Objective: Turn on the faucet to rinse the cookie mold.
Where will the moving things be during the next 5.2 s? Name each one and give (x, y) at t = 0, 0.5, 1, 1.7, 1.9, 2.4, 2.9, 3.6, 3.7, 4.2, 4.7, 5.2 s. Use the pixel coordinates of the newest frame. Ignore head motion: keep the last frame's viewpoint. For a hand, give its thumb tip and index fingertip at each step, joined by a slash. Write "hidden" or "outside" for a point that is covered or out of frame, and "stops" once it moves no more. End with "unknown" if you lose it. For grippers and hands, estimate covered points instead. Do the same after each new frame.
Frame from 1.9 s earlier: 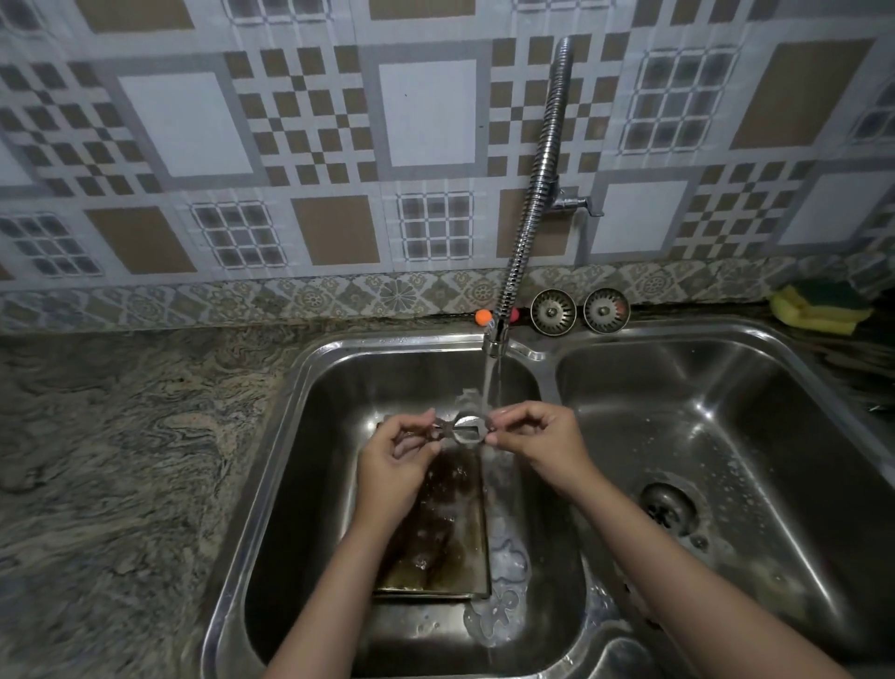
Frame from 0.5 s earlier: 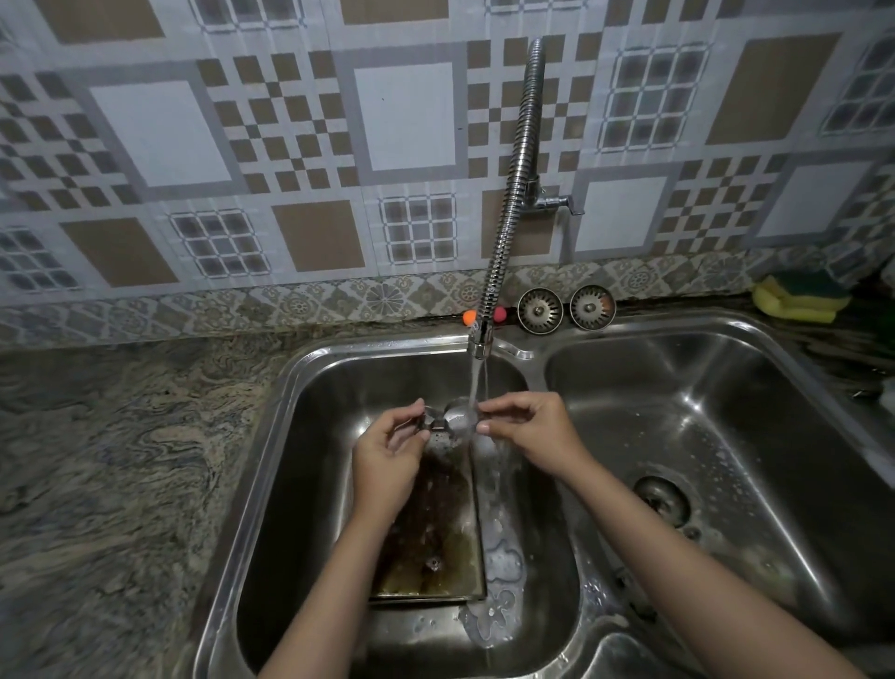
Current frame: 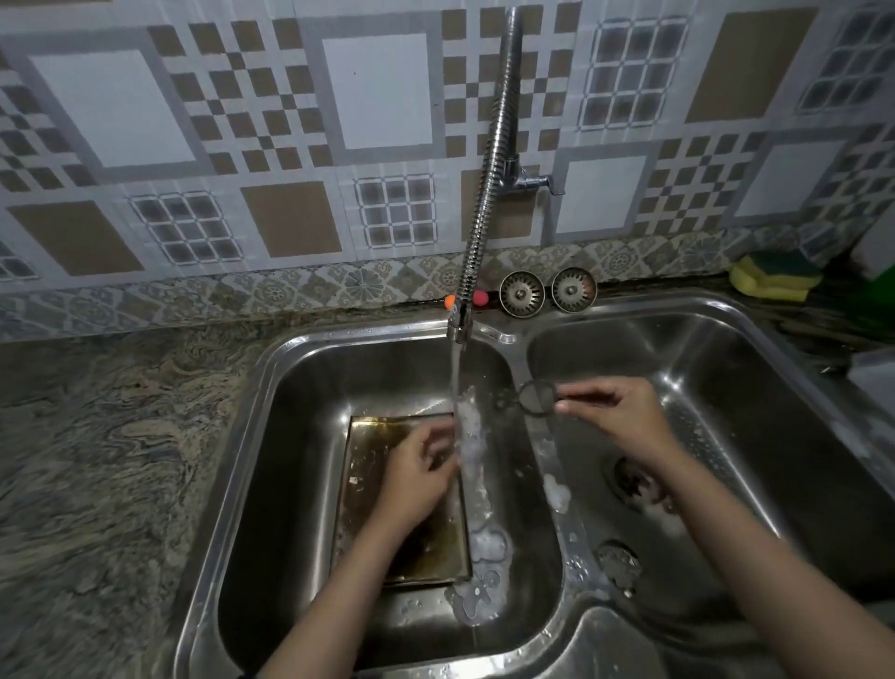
round metal cookie mold: (537, 398) (628, 569) (624, 559) hidden hidden hidden hidden hidden hidden hidden hidden hidden
thin metal cookie mold: (488, 545) (500, 547) (491, 475) (434, 412) (453, 410) (425, 404) (456, 396) (507, 392) (567, 418) (626, 551) hidden hidden
scalloped metal cookie mold: (475, 596) (475, 596) (475, 596) (475, 596) (475, 596) (475, 596) (475, 596) (475, 596) (475, 596) (496, 588) (474, 442) (450, 409)
left hand: (464, 460)/(461, 423) (492, 563)/(497, 519) (509, 492)/(503, 460) (434, 396)/(422, 391) (450, 395)/(441, 398) (416, 398)/(411, 393) (447, 385)/(443, 379) (448, 454)/(445, 442) (487, 517)/(487, 490) (481, 596)/(512, 558) (486, 460)/(476, 428) (449, 412)/(437, 389)
right hand: (560, 414)/(558, 384) (650, 551)/(643, 559) (591, 457)/(593, 448) (457, 420)/(454, 401) (475, 412)/(475, 395) (445, 407)/(444, 394) (473, 402)/(475, 383) (534, 388)/(534, 372) (586, 414)/(586, 400) (639, 540)/(638, 557) (539, 448)/(535, 439) (465, 418)/(459, 396)

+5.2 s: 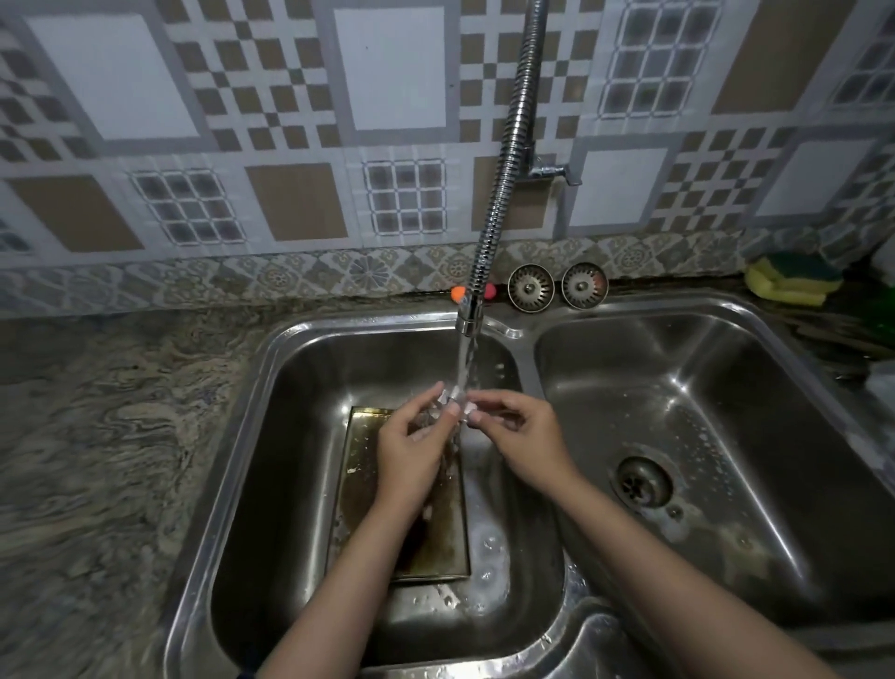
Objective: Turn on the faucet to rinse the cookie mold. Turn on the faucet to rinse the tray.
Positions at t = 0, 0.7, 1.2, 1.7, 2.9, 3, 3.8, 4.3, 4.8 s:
scalloped metal cookie mold: (456, 406) (447, 403) (470, 403) (585, 418) hidden hidden hidden hidden hidden
stained golden metal tray: (400, 494) (400, 494) (400, 494) (404, 492) (452, 420) (464, 406) (490, 346) (457, 396) (421, 406)
left hand: (455, 409)/(443, 384) (434, 406)/(442, 388) (452, 409)/(463, 389) (385, 506)/(367, 488) (387, 434)/(396, 416) (402, 423)/(407, 402) (450, 401)/(441, 352) (413, 434)/(406, 390) (354, 447)/(355, 412)
right hand: (471, 415)/(466, 393) (459, 410)/(459, 396) (484, 410)/(484, 396) (607, 424)/(604, 409) (444, 418)/(459, 362) (433, 395)/(448, 343) (457, 377)/(453, 327) (454, 380)/(466, 331) (487, 412)/(475, 382)

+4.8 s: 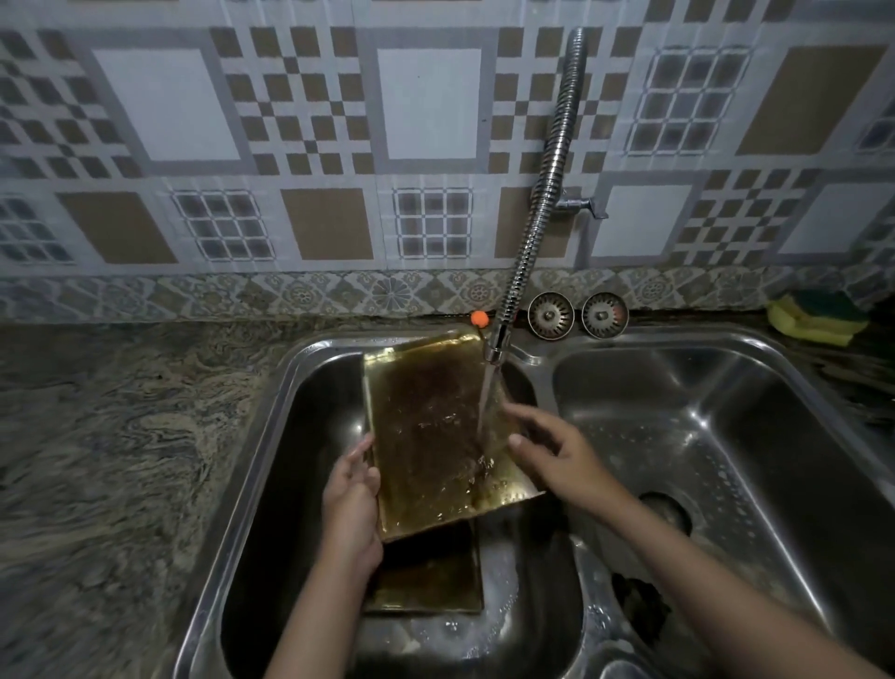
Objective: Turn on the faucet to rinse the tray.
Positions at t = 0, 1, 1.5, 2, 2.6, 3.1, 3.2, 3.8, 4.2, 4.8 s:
stained golden metal tray: (442, 431) (501, 474) (532, 484) (502, 469) (426, 413) (512, 489) (549, 501) (482, 473) (679, 394) (647, 494)
stained golden metal tray: (422, 567) (422, 567) (422, 567) (422, 567) (422, 567) (422, 567) (422, 567) (422, 567) (432, 522) (461, 470)
left hand: (372, 469)/(375, 434) (440, 461)/(430, 426) (475, 468)/(471, 424) (434, 454)/(429, 419) (379, 413)/(373, 374) (438, 468)/(438, 433) (473, 478)/(472, 444) (394, 461)/(409, 442) (389, 527)/(392, 531) (381, 454)/(395, 437)
right hand: (508, 440)/(497, 409) (490, 422)/(494, 378) (485, 405)/(506, 358) (439, 453)/(443, 396) (475, 452)/(482, 396) (493, 422)/(504, 381) (471, 420)/(479, 380) (535, 444)/(528, 405) (696, 381)/(697, 331) (609, 457)/(608, 428)

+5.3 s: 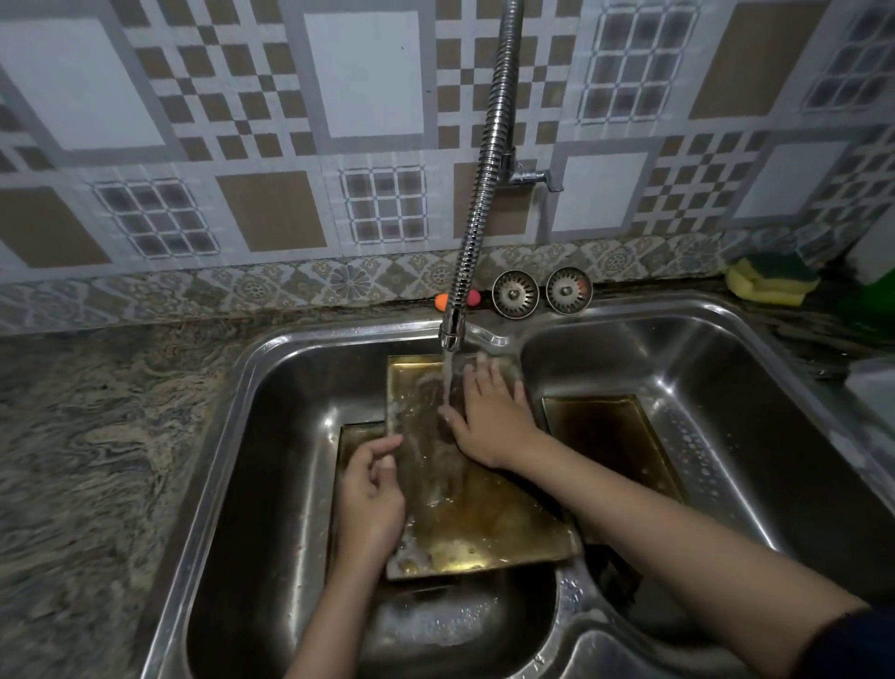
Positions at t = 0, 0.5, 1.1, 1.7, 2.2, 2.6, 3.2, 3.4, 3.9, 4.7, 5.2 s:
stained golden metal tray: (468, 469) (466, 427) (456, 407) (407, 360) (386, 427) (432, 462) (405, 450) (427, 462) (481, 468) (385, 410) (399, 434)
left hand: (386, 453)/(400, 435) (390, 439)/(400, 424) (399, 440)/(398, 411) (363, 407)/(362, 375) (334, 457)/(333, 428) (356, 486)/(372, 467) (379, 416)/(387, 394) (384, 444)/(376, 408) (410, 473)/(404, 441) (348, 423)/(332, 382) (339, 440)/(326, 400)
right hand: (444, 407)/(466, 364) (395, 433)/(386, 378) (420, 380)/(434, 324) (403, 414)/(402, 350) (451, 434)/(436, 403) (486, 425)/(471, 397) (408, 489)/(389, 449) (417, 481)/(394, 456) (476, 430)/(477, 387) (415, 438)/(419, 379) (428, 419)/(420, 368)

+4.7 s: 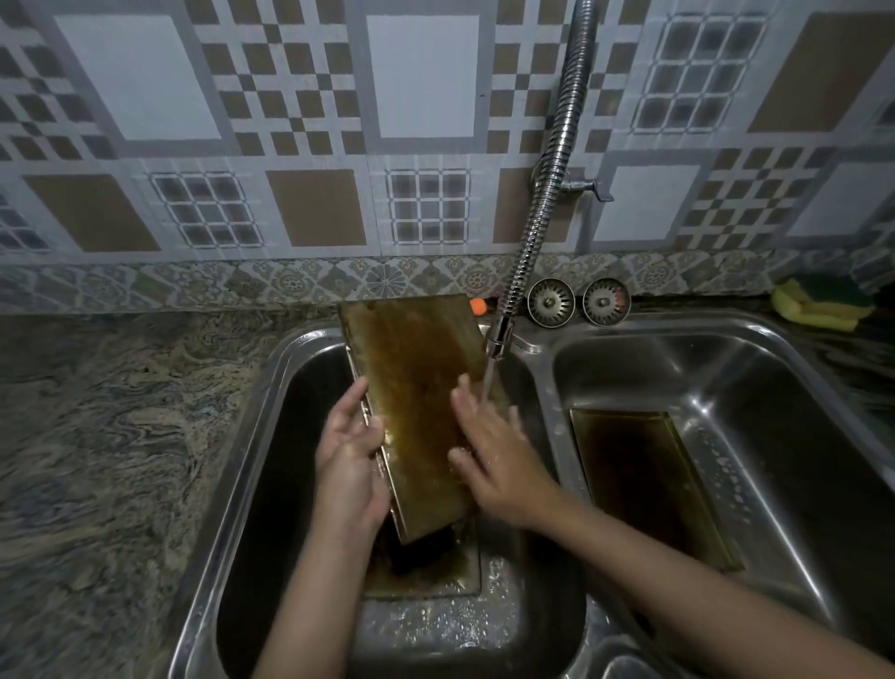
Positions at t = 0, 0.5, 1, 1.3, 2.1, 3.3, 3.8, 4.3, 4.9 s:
stained golden metal tray: (427, 413) (438, 438) (445, 456) (473, 465) (662, 448) (641, 482) stops
stained golden metal tray: (422, 564) (422, 564) (422, 564) (422, 564) (431, 510) (498, 464) (471, 405) (449, 374) (439, 429)
left hand: (385, 422)/(372, 381) (375, 439)/(363, 398) (373, 468)/(367, 430) (393, 470)/(394, 437) (389, 525)/(378, 528) (419, 474)/(435, 447) (422, 461)/(420, 420) (403, 436)/(401, 397) (394, 463)/(389, 430)
right hand: (451, 443)/(456, 383) (464, 424)/(457, 372) (499, 463)/(495, 402) (525, 442)/(519, 395) (654, 475)/(639, 427) (485, 440)/(501, 391) (434, 414)/(442, 357) (405, 406)/(410, 346) (440, 444)/(442, 382)

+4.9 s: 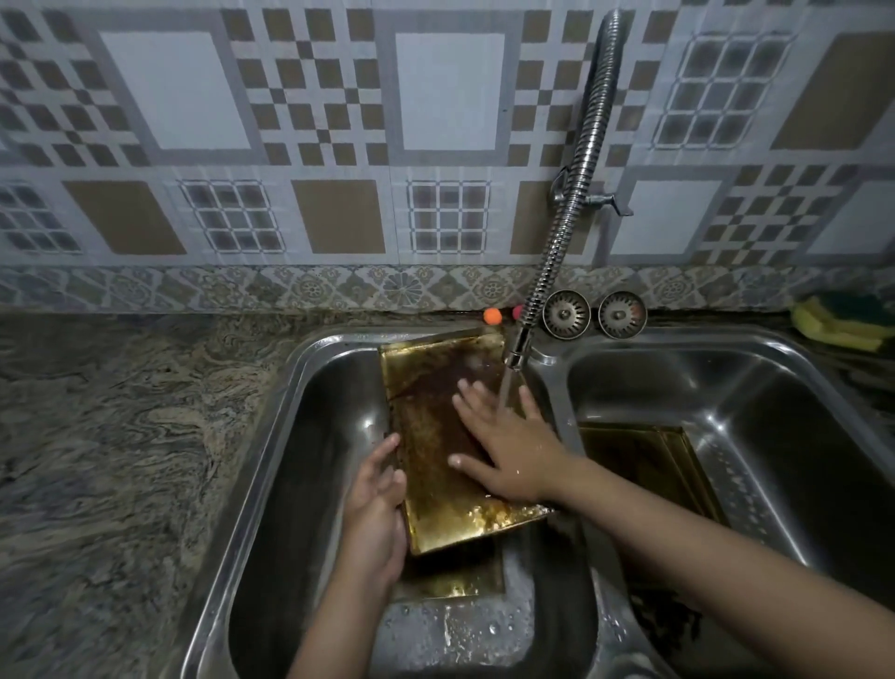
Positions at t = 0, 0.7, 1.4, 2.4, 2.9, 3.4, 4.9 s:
stained golden metal tray: (457, 438) (481, 474) (457, 462) (499, 469) (495, 454) (507, 498) (476, 495)
left hand: (407, 470)/(403, 437) (408, 505)/(416, 467) (423, 401)/(456, 397) (452, 476)/(447, 437) (428, 468)/(418, 431) (434, 496)/(429, 461) (395, 495)/(400, 457)
right hand: (453, 452)/(456, 391) (523, 450)/(524, 418) (452, 481)/(431, 436) (480, 455)/(491, 389) (455, 495)/(446, 426) (465, 508)/(460, 443) (543, 478)/(533, 438)

